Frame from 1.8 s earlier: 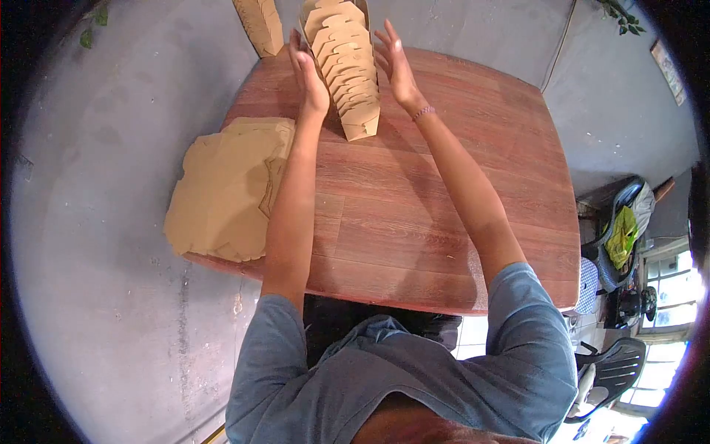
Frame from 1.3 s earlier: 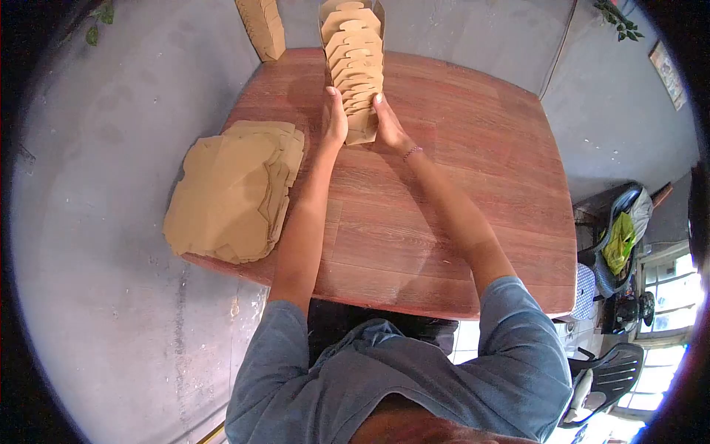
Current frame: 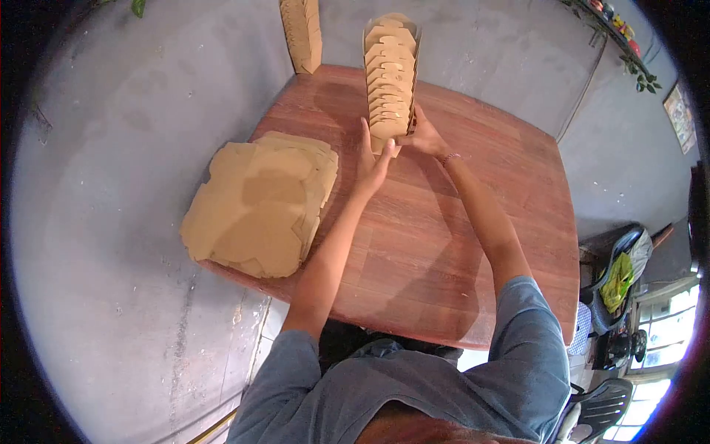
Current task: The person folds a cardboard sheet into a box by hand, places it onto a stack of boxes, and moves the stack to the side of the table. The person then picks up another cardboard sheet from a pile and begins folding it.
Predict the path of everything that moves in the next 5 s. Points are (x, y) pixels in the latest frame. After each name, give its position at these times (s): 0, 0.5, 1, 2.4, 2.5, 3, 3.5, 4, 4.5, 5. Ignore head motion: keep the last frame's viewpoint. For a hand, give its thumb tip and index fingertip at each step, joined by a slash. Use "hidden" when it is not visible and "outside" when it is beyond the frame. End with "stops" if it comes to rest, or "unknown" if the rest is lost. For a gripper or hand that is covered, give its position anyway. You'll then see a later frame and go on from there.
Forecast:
stack of folded cardboard boxes: (390, 84) (339, 44) (324, 33) (316, 30) (316, 31) (314, 31) (314, 32) (315, 40) (326, 44) (326, 44)
left hand: (392, 138)/(367, 119) (401, 263)/(395, 222) (379, 274)/(380, 240) (376, 285)/(382, 252) (376, 285)/(381, 251) (374, 286)/(380, 251) (376, 286)/(381, 252) (379, 283)/(381, 246) (381, 278)/(378, 243) (386, 275)/(384, 247)
right hand: (394, 141)/(406, 98) (340, 84)/(365, 55) (330, 65)/(355, 42) (314, 59)/(343, 38) (312, 60)/(344, 39) (309, 54)/(343, 34) (319, 51)/(339, 28) (323, 49)/(338, 24) (327, 61)/(348, 35) (418, 181)/(427, 150)

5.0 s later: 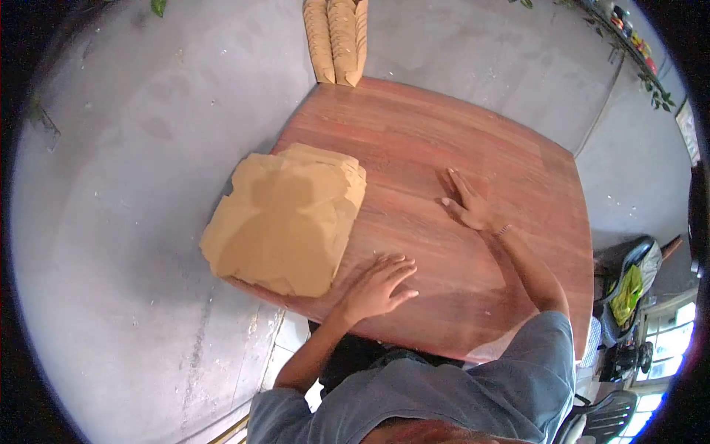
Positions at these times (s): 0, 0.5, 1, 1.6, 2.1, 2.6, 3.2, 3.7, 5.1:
flat die-cut cardboard sheet: (277, 224) (277, 224) (277, 224) (279, 223) (277, 221) (250, 139) (469, 267) (471, 269) (462, 266)
left hand: (417, 297)/(415, 269) (342, 270)/(309, 229) (331, 295)/(313, 256) (307, 271)/(307, 264) (322, 290)/(313, 279) (236, 159)/(227, 156) (483, 333)/(483, 326) (475, 341)/(478, 333) (324, 293)/(309, 269)
right hand: (447, 202)/(455, 170) (491, 261)/(496, 234) (491, 259)/(495, 233) (491, 259)/(495, 236) (490, 259)/(494, 238) (494, 254)/(500, 231) (514, 255)/(518, 230) (519, 267)/(517, 237) (520, 264)/(519, 249)

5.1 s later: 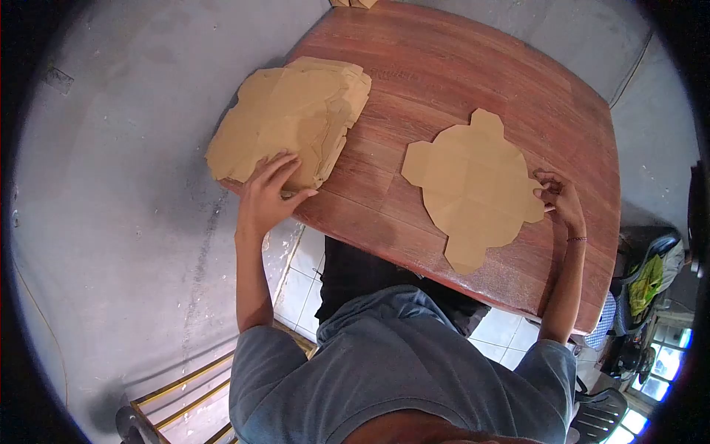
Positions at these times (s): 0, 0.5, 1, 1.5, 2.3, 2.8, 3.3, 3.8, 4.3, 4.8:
flat die-cut cardboard sheet: (474, 186) (474, 187) (473, 187) (473, 186) (475, 186) (469, 251) (476, 261) hidden hidden hidden
flat die-cut cardboard sheet: (273, 125) (273, 125) (272, 125) (274, 125) (278, 115) (479, 158) (475, 191) stops
left hand: (307, 187)/(294, 162) (310, 188)/(302, 159) (293, 169)/(297, 154) (293, 178)/(292, 172) (239, 129)/(235, 124) (486, 241)/(490, 232) (470, 265)/(473, 259) (472, 258)/(474, 253) (471, 259)/(472, 254) (465, 278)/(473, 262)

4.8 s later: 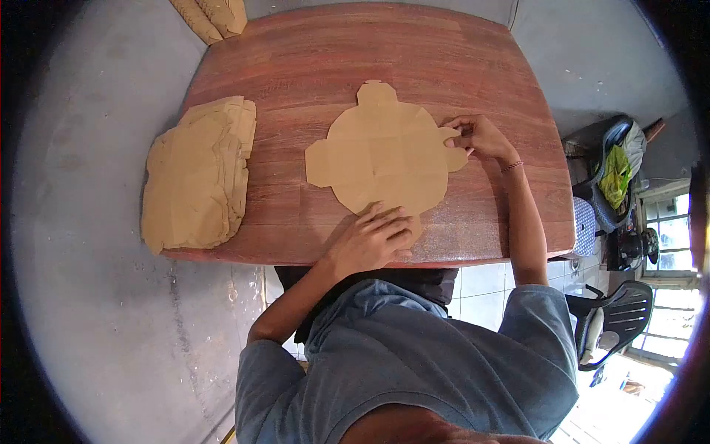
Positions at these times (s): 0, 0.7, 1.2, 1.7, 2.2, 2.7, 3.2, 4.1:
flat die-cut cardboard sheet: (186, 184) (186, 184) (186, 184) (175, 192) (198, 192) (289, 80) (396, 167) (388, 161)
left hand: (406, 254)/(408, 235) (225, 237)/(203, 218) (223, 234)/(201, 217) (218, 234)/(200, 218) (166, 222)/(167, 222) (344, 167)/(325, 165) (422, 246)/(407, 236) (396, 237)/(405, 225)
right hand: (448, 144)/(444, 131) (445, 142)/(442, 129) (445, 142)/(442, 129) (447, 142)/(443, 129) (446, 144)/(443, 129) (447, 142)/(444, 130) (451, 140)/(444, 129) (454, 131)/(443, 127)

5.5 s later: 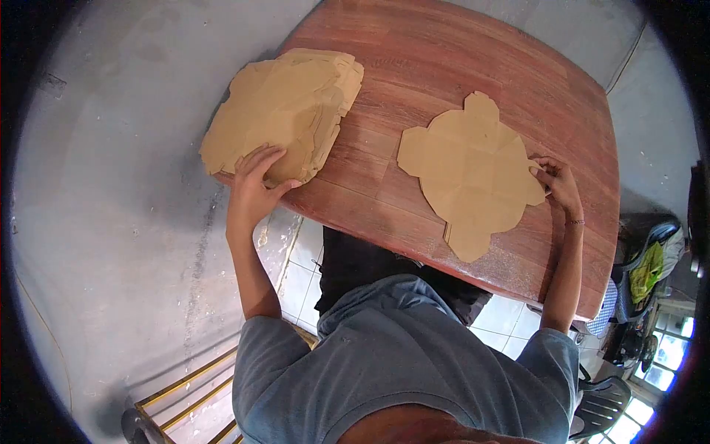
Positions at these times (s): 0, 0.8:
flat die-cut cardboard sheet: (263, 118) (256, 100)
left hand: (295, 184)/(283, 152) (207, 120)/(207, 117)

